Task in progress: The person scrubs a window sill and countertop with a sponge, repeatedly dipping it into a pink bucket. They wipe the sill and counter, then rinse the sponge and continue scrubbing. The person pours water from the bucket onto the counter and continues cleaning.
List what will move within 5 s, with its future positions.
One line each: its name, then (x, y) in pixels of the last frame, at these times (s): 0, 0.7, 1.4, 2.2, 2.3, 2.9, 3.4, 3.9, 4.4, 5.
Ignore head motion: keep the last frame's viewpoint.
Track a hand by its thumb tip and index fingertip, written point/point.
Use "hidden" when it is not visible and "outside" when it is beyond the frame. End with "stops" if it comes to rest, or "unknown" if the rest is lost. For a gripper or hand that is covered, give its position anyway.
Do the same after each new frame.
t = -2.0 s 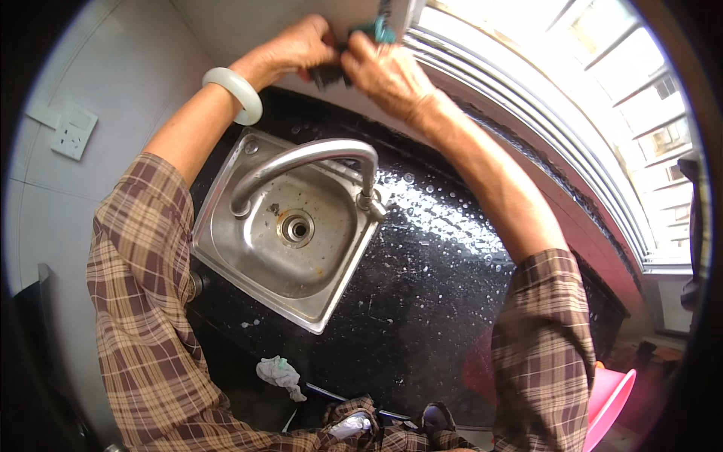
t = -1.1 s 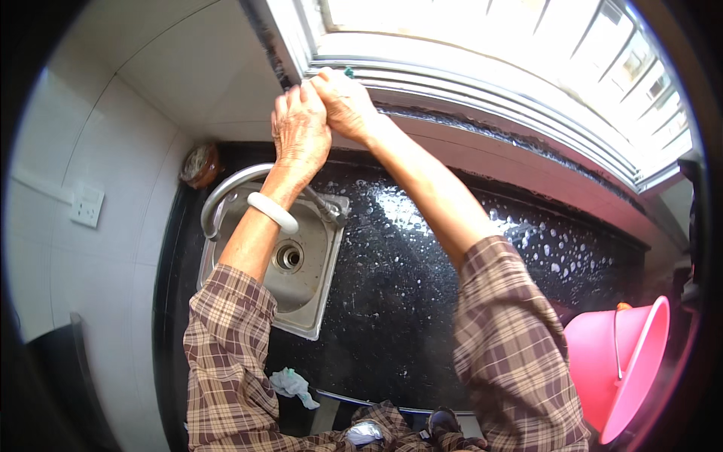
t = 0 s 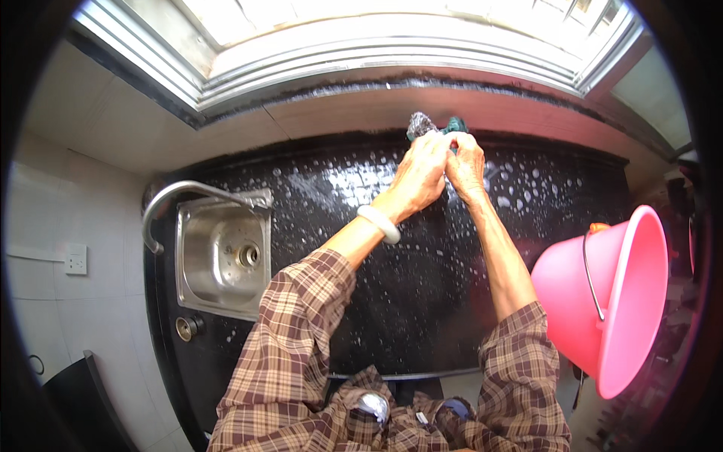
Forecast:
steel wool scrubber: (421, 125) (338, 137) (495, 117) (557, 107) (564, 106) (634, 104) (439, 105) (541, 125) (488, 120) (490, 94)
green scouring cloth: (453, 127) (359, 125) hidden hidden hidden (624, 156) (427, 118) (519, 127) (475, 115) (479, 99)
left hand: (437, 173)/(447, 141) (359, 270)/(345, 202) (363, 265)/(346, 195) (338, 283)/(335, 215) (337, 282)/(335, 214) (365, 255)/(345, 214) (360, 260)/(344, 217) (362, 267)/(346, 220) stops
right hand: (439, 141)/(445, 137) (362, 149)/(359, 132) (505, 108)/(500, 105) (552, 271)/(549, 269) (548, 273)/(545, 271) (631, 133)/(626, 132) (428, 123)/(448, 118) (521, 128)/(528, 130) (490, 125)/(499, 116) (486, 108)/(492, 100)

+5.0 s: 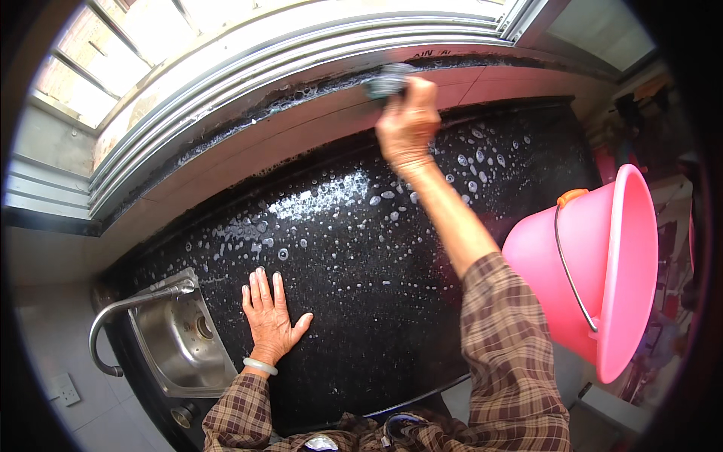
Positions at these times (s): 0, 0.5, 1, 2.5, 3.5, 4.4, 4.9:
steel wool scrubber: (392, 78) (315, 118) (246, 156) (375, 82) (274, 139) (312, 215) (334, 207)
green scouring cloth: (380, 89) (348, 114) (316, 143) (346, 99) (304, 135) (303, 264) (314, 237)
left hand: (310, 314)/(275, 275) (313, 288)/(280, 248) (303, 170)/(259, 148) (394, 155)/(375, 103) (300, 152)/(284, 142) (292, 227)/(300, 221) (258, 260)/(266, 277)
right hand: (392, 96)/(396, 85) (339, 129)/(335, 121) (264, 158)/(270, 155) (366, 104)/(380, 103) (291, 158)/(296, 149) (314, 230)/(308, 226) (329, 226)/(326, 207)

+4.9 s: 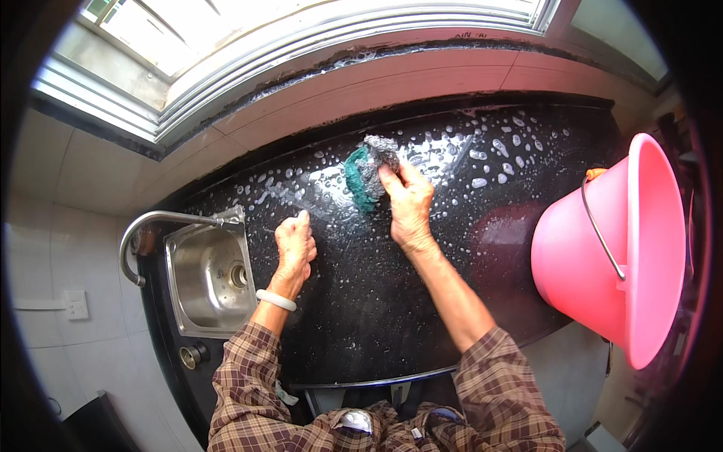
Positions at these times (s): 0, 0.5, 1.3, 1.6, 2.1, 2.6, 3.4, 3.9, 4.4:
steel wool scrubber: (381, 156) (362, 168) (343, 152) (285, 133) (248, 106) (274, 137) (278, 121) (275, 132) hidden
green scouring cloth: (359, 179) (353, 210) (322, 261) stops
left hand: (304, 201)/(309, 220) (346, 184)/(360, 195) (336, 173)/(330, 160) (278, 152)/(273, 146) (245, 121)/(244, 116) (276, 128)/(268, 139) (273, 113)/(267, 122) (272, 120)/(265, 121) unknown
right hand: (374, 171)/(374, 156) (365, 180)/(365, 168) (350, 147)/(344, 140) (414, 156)/(418, 141) (442, 168)/(442, 151) (443, 172)/(443, 153) (442, 172)/(441, 152) (428, 177)/(430, 159) (419, 176)/(426, 155)

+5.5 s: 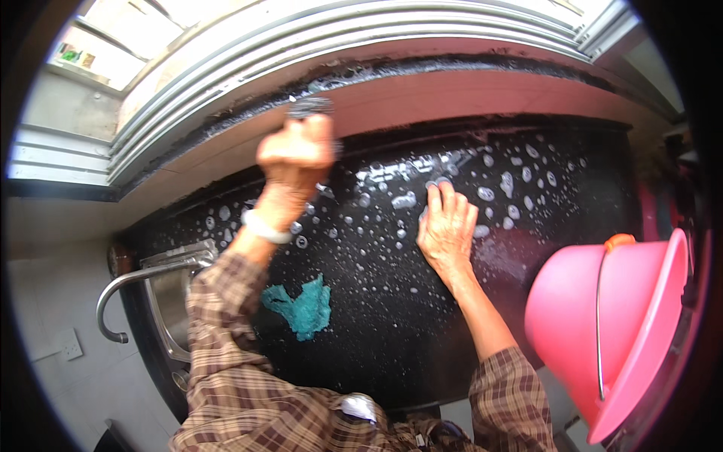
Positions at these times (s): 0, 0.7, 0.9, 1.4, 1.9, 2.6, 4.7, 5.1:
steel wool scrubber: (312, 113) (253, 156) (319, 120) (244, 153) (394, 103) (321, 111) (454, 97) (404, 168)
left hand: (311, 123)/(310, 137) (261, 147)/(254, 156) (326, 126)/(325, 139) (257, 150)/(257, 163) (382, 120)/(380, 129) (320, 126)/(319, 136) (434, 101)/(431, 108) (400, 155)/(386, 160)
right hand: (427, 212)/(433, 186) (426, 210)/(433, 183) (425, 211)/(434, 184) (425, 210)/(432, 183) (424, 209)/(433, 184) (425, 211)/(432, 183) (421, 211)/(429, 188) (417, 180)/(423, 160)

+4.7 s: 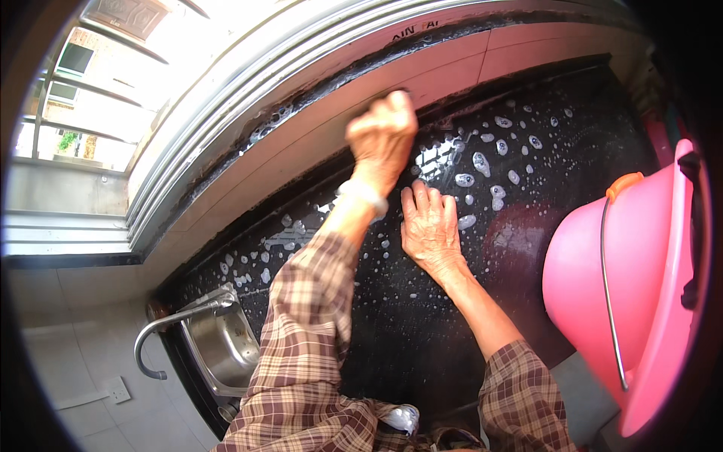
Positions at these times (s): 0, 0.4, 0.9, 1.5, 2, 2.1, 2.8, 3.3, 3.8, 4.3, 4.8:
steel wool scrubber: (400, 96) (371, 180) (423, 119) (439, 67) (427, 58) (347, 86) (305, 131) (237, 184) (194, 218) (179, 236) (167, 251)
left hand: (382, 108)/(381, 115) (362, 169)/(352, 178) (340, 317)/(337, 240) (346, 309)/(361, 233) (345, 307)/(360, 232) (345, 306)/(360, 232) (344, 305)/(358, 231) (360, 295)/(384, 245) (350, 371)/(325, 320) (342, 358)/(307, 330) (325, 349)/(307, 326)
right hand: (408, 216)/(409, 192) (386, 187)/(390, 166) (421, 116)/(431, 112) (421, 73)/(434, 75) (407, 69)/(415, 70) (348, 97)/(357, 97) (325, 137)/(325, 134) (260, 182)/(252, 184) (212, 223)/(201, 221) (214, 236)/(210, 233) (182, 246)/(180, 245)

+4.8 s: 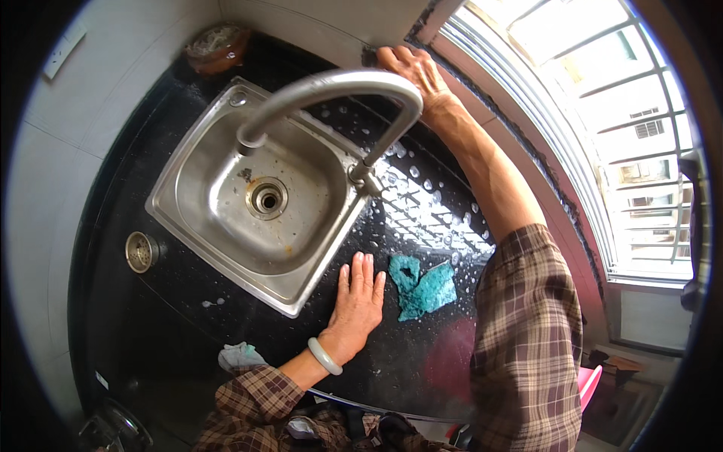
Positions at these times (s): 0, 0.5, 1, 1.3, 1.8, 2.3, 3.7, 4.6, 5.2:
steel wool scrubber: (372, 56) (419, 109) (457, 119) (492, 142) (352, 77) (515, 214) (486, 210) (585, 396) (557, 387)
pink plastic bucket: (589, 385) (589, 385) (589, 385) (589, 385) (589, 385) (589, 385) (589, 385) (589, 385) (566, 411)
left hand: (367, 301)/(379, 271) (365, 299)/(377, 271) (355, 298)/(375, 263) (362, 296)/(378, 265) (360, 287)/(374, 260) (339, 325)/(370, 258) (318, 313)/(355, 236) (473, 337)/(479, 314) (573, 371)/(559, 359)
right hand: (392, 82)/(393, 79) (436, 124)/(434, 116) (472, 138)/(472, 131) (500, 164)/(499, 155) (376, 102)/(377, 99) (516, 220)/(518, 221) (503, 217)/(503, 216) (596, 399)/(594, 392) (569, 397)/(569, 392)

